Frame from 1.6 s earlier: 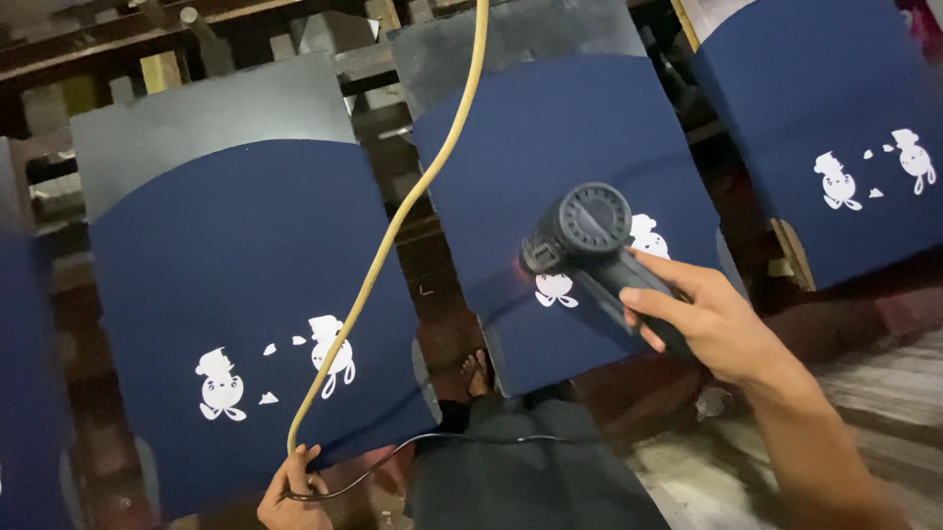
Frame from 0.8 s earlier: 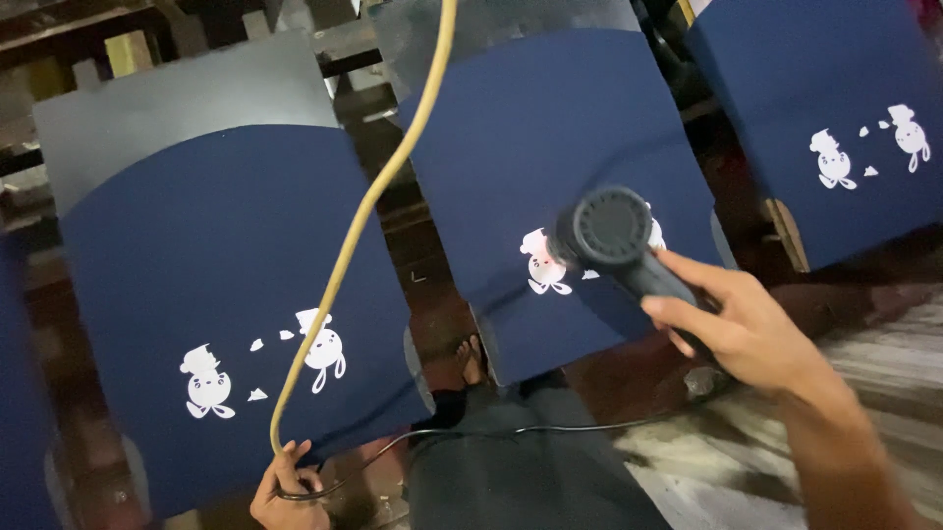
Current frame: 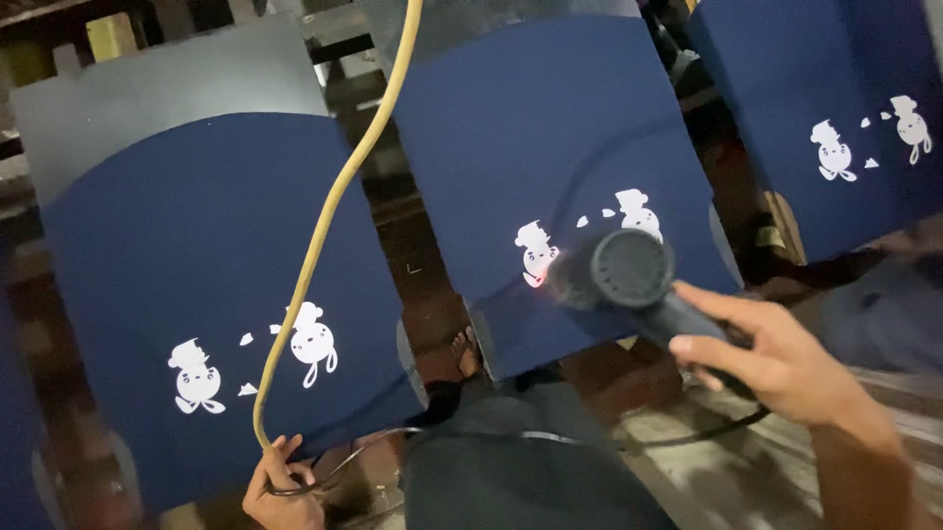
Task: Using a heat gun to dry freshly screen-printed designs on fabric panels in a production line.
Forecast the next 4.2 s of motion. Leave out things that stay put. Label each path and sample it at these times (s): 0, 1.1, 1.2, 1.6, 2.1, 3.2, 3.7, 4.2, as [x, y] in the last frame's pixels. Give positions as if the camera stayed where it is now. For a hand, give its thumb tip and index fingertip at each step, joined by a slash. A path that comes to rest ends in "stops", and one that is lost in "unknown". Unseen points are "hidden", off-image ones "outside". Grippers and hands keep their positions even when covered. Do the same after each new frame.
dark grey heat gun: [634, 287] [655, 282] [645, 258] [627, 238] [676, 269] [684, 218] [678, 194] [715, 193]
yellow power cable: [327, 213] [320, 236] [323, 236] [328, 231] [311, 214] [340, 197] [364, 187] [370, 178]
left hand: [266, 445]/[290, 438] [266, 447]/[287, 440] [266, 446]/[287, 439] [268, 446]/[288, 439] [261, 447]/[286, 440] [295, 431]/[315, 427] [336, 406]/[359, 409] [339, 408]/[353, 413]
right hand: [673, 342]/[644, 309] [691, 338]/[674, 310] [673, 311]/[673, 327] [659, 291]/[655, 300] [710, 326]/[707, 325] [709, 265]/[689, 253] [713, 245]/[695, 204] [748, 242]/[739, 233]

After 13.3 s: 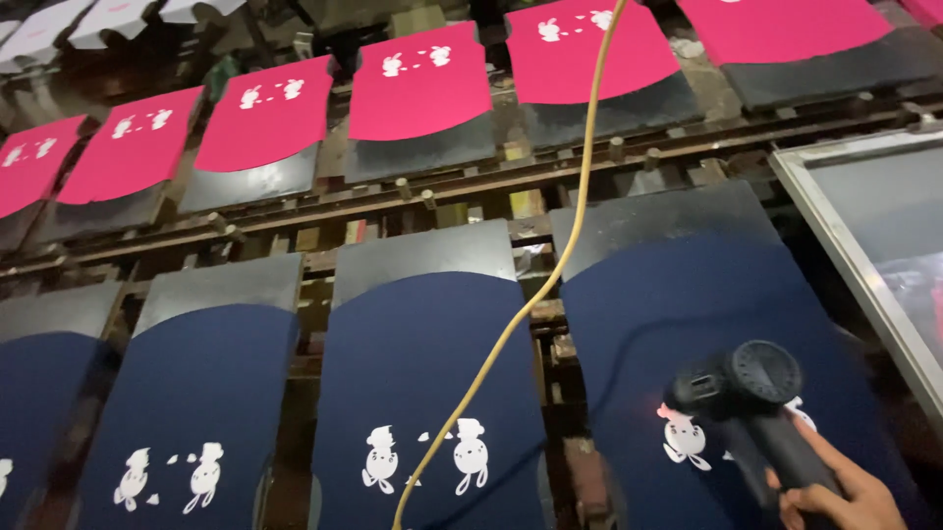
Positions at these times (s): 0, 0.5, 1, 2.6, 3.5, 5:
dark grey heat gun: [754, 405] [747, 432] [751, 411] hidden hidden [843, 441]
yellow power cable: hidden hidden [473, 323] [549, 300] [518, 313] [454, 320]
right hand: [788, 501]/[794, 417] outside/[779, 440] [792, 518]/[780, 418] unknown

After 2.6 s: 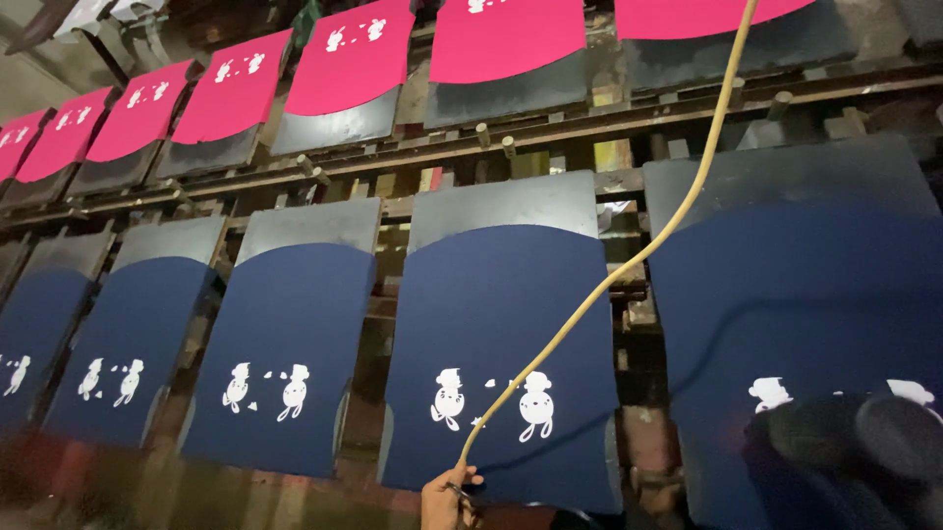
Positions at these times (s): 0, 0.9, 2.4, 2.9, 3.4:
yellow power cable: [637, 262] [597, 273] [527, 276] [547, 273] [569, 270]
left hand: [461, 463]/[477, 471] [451, 466]/[464, 473] [427, 462]/[442, 470] unknown

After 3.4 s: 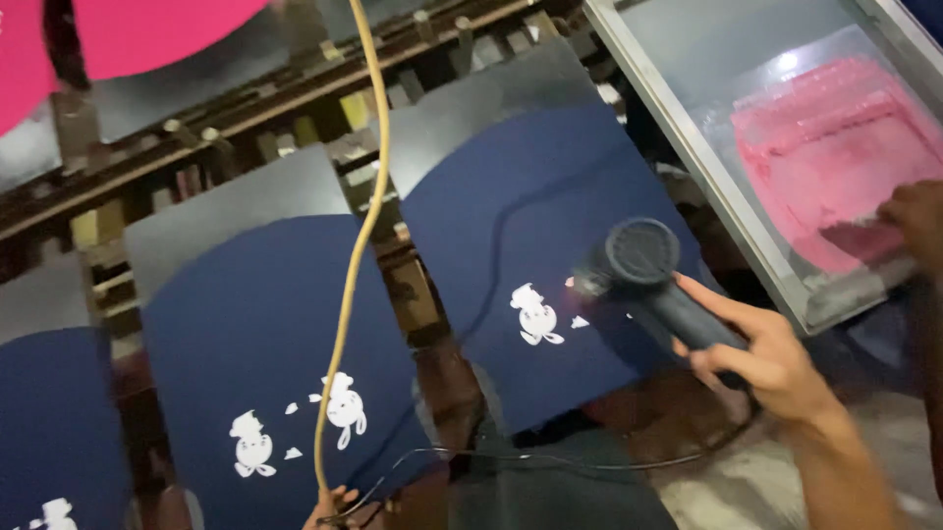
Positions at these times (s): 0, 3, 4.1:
dark grey heat gun: [645, 280] [714, 259] [688, 212]
yellow power cable: [361, 247] [314, 252] [318, 266]
left hand: [324, 488]/[348, 492] [314, 482]/[308, 465] [316, 487]/[323, 486]
right hand: [697, 356]/[674, 273] [742, 351]/[742, 268] [716, 298]/[706, 214]

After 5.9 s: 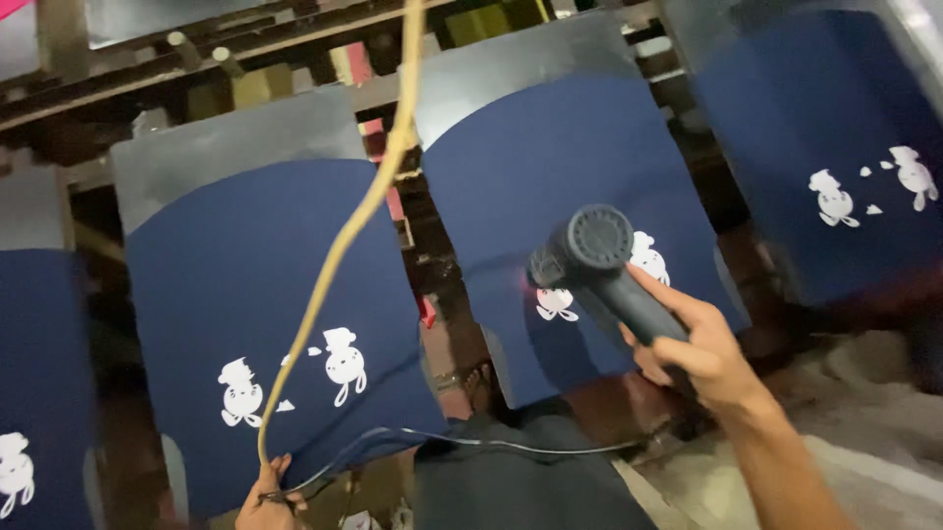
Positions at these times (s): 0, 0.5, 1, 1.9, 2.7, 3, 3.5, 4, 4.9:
dark grey heat gun: [600, 265] [615, 272] [598, 252] [608, 290] [619, 319] [614, 331] [647, 311] [685, 293] [746, 293]
yellow power cable: [345, 240] [390, 247] [347, 250] [358, 258] [344, 261] [340, 259] [343, 257] [322, 247] [389, 226]
left hand: [263, 475]/[282, 457] [270, 465]/[289, 459] [266, 479]/[286, 459] [278, 477]/[288, 460] [262, 463]/[285, 463] [266, 461]/[286, 463] [260, 461]/[280, 463] [255, 469]/[273, 465] [329, 426]/[349, 437]
right hand: [656, 353]/[623, 264] [660, 361]/[634, 260] [641, 355]/[618, 256] [664, 388]/[639, 291] [679, 416]/[649, 319] [679, 430]/[643, 328] [696, 406]/[674, 303] [713, 400]/[709, 300] [767, 397]/[778, 303]

